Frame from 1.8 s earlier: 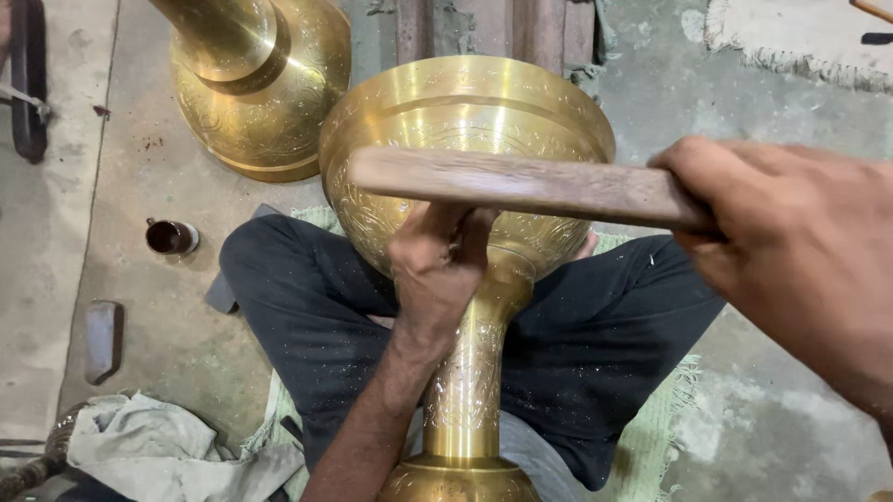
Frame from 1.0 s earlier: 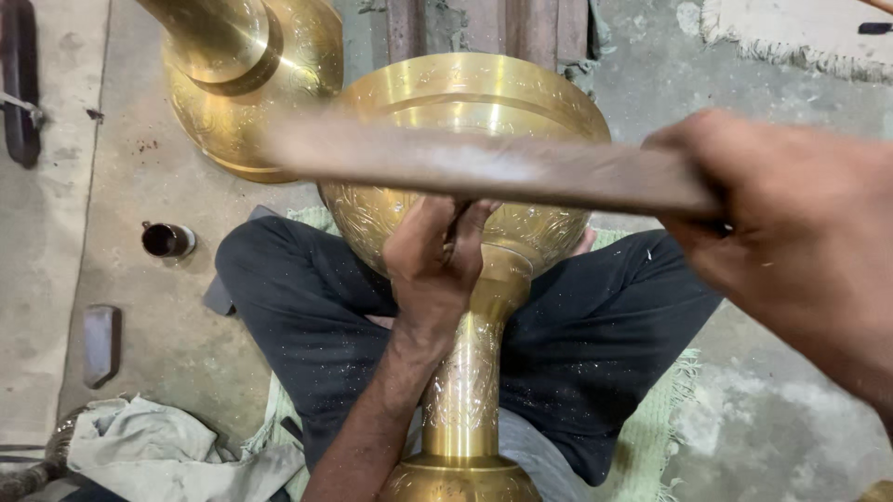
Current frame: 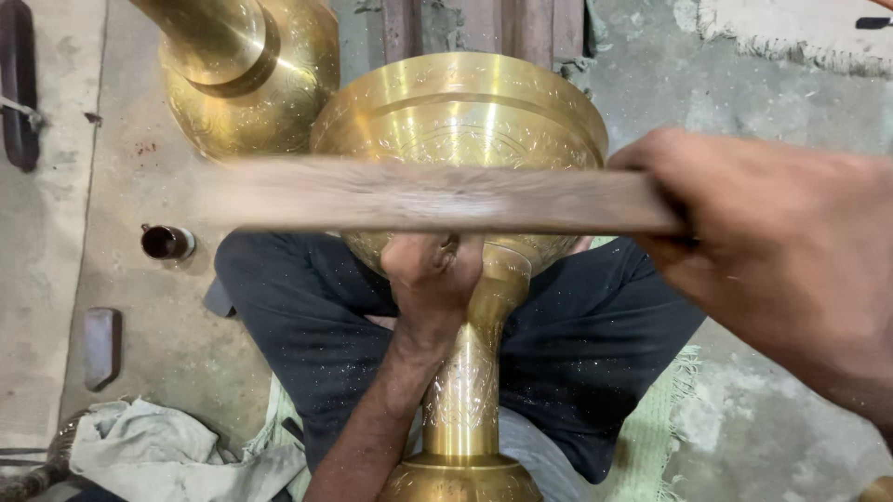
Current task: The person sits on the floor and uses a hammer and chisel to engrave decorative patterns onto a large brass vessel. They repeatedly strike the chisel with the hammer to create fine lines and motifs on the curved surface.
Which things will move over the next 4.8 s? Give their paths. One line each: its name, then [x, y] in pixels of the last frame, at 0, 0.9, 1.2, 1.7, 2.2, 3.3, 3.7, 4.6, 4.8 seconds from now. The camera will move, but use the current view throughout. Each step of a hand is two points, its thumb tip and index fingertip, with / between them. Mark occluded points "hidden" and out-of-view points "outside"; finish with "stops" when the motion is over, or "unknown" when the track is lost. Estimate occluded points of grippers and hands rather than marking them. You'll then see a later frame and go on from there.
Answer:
wooden mallet stick: [453, 198] [422, 197] [494, 212] [501, 198] [437, 237] [523, 178] [493, 212] [487, 212] [509, 217]
left hand: [472, 208]/[468, 222] [472, 214]/[467, 225] [472, 216]/[478, 220] [464, 208]/[463, 213] [479, 222]/[473, 201] [478, 211]/[449, 185] [459, 219]/[463, 223] [455, 227]/[455, 240] [461, 231]/[465, 232]
right hand: [625, 217]/[630, 171] [621, 205]/[633, 176] [654, 233]/[672, 207] [653, 217]/[660, 186] [618, 208]/[635, 192] [699, 248]/[653, 147] [665, 245]/[604, 168] [654, 224]/[605, 163] [670, 237]/[604, 182]

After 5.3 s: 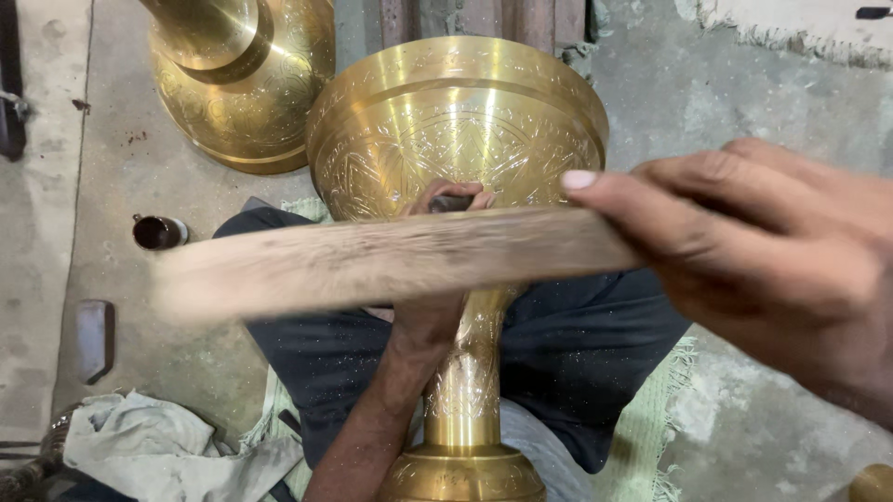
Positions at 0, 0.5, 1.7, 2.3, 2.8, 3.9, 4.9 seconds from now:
wooden mallet stick: [426, 254] [761, 116] [697, 177] [636, 178] [705, 166] [705, 182] [757, 162]
dark metal chisel: [449, 205] [483, 137] [533, 165] [543, 182] [538, 177] [295, 170] [529, 137]
left hand: [483, 219]/[481, 205] [484, 157]/[500, 114] [523, 177]/[558, 148] [521, 185]/[577, 167] [512, 190]/[549, 164] [319, 187]/[303, 144] [530, 151]/[545, 102]
right hand: [634, 243]/[576, 175] [678, 237]/[733, 163] [691, 267]/[707, 245] [656, 257]/[674, 233] [674, 246]/[692, 228] [636, 238]/[660, 203] [701, 266]/[717, 247]

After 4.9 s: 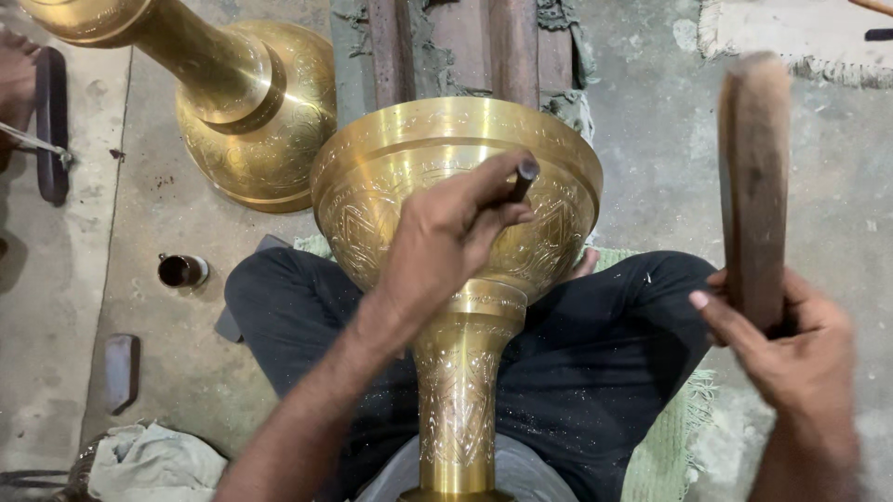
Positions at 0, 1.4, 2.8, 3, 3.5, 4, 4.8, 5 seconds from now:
wooden mallet stick: [755, 198] [625, 182] [596, 197] [613, 195] [632, 177] [593, 192] [560, 212] [563, 214]
dark metal chisel: [516, 185] [508, 202] [496, 225] [507, 215] [499, 211] [499, 217] [485, 244] [487, 244]
left hand: [518, 197]/[529, 153] [512, 220]/[514, 193] [522, 226]/[512, 207] [515, 230]/[514, 214] [503, 222]/[502, 191] [504, 227]/[504, 188] [514, 230]/[511, 209] [513, 233]/[510, 209]
right hand: [704, 303]/[721, 282] [726, 241]/[726, 208] [721, 243]/[720, 211] [719, 247]/[723, 217] [727, 251]/[734, 216] [717, 240]/[717, 205] [702, 246]/[707, 231] [695, 242]/[704, 234]

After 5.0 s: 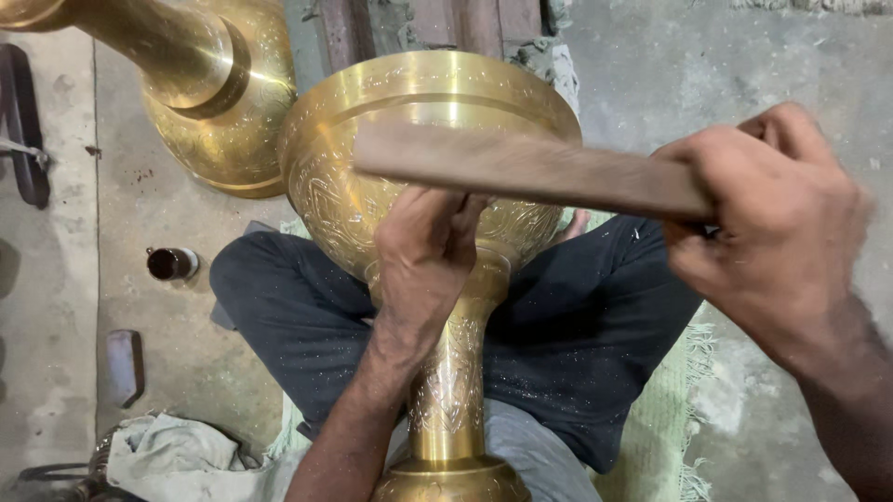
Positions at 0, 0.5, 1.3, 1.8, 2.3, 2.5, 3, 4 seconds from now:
wooden mallet stick: [537, 170] [557, 177] [691, 123] [570, 147] [562, 182] [558, 179] [571, 165] [572, 169]
dark metal chisel: [459, 208] [463, 190] [469, 162] [468, 173] [458, 205] [457, 207] [474, 188] [447, 211]
left hand: [486, 194]/[479, 168] [471, 200]/[478, 191] [477, 180]/[469, 135] [479, 185]/[471, 142] [480, 192]/[476, 178] [480, 193]/[472, 184] [485, 200]/[478, 190] [483, 191]/[472, 157]
right hand: [676, 187]/[684, 177] [682, 207]/[685, 188] [708, 247]/[728, 193] [708, 206]/[669, 113] [696, 233]/[670, 151] [697, 235]/[678, 147] [697, 235]/[675, 167] [726, 220]/[699, 164]

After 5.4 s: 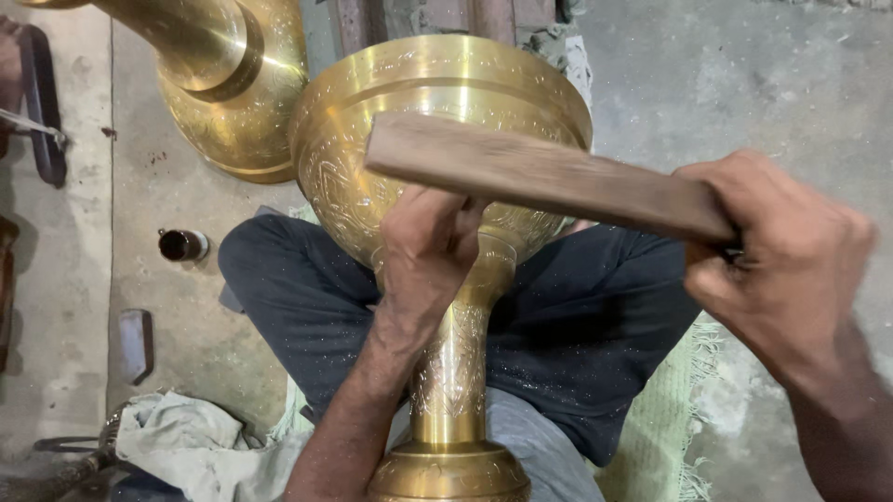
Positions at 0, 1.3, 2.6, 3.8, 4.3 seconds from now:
wooden mallet stick: [554, 177] [575, 151] [573, 176] [677, 199] [664, 177]
dark metal chisel: [465, 209] [469, 179] hidden [554, 156] [555, 154]
left hand: [480, 195]/[482, 177] [490, 177]/[483, 155] [485, 200]/[484, 186] [532, 157]/[576, 134] [535, 176]/[570, 139]
right hand: [713, 212]/[694, 192] [730, 205]/[711, 147] [704, 225]/[688, 192] [656, 283]/[683, 255] [665, 272]/[678, 244]

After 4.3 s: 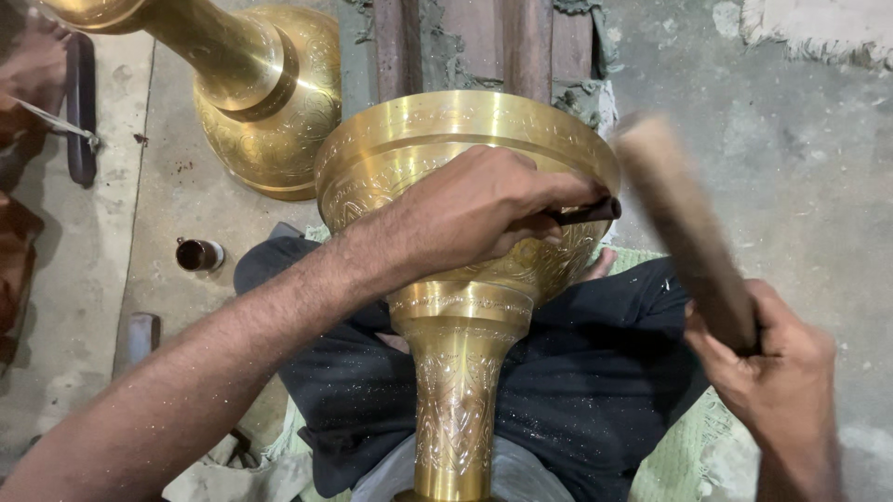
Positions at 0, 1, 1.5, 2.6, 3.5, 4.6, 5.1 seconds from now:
wooden mallet stick: [689, 234] [628, 261] [704, 243] [707, 309] [744, 276] [705, 278] [746, 328]
dark metal chisel: [583, 212] [587, 226] [586, 223] [575, 234] [590, 228] [581, 236] [572, 245]
left hand: [561, 230]/[600, 199] [558, 225]/[602, 208] [562, 229]/[604, 208] [548, 240]/[596, 218] [556, 226]/[609, 207] [555, 238]/[597, 218] [540, 258]/[591, 232]
right hand: [684, 332]/[700, 304] [644, 348]/[654, 317] [664, 333]/[675, 326] [659, 339]/[677, 330] [657, 343]/[669, 329] [658, 347]/[670, 342] [660, 348]/[679, 338]

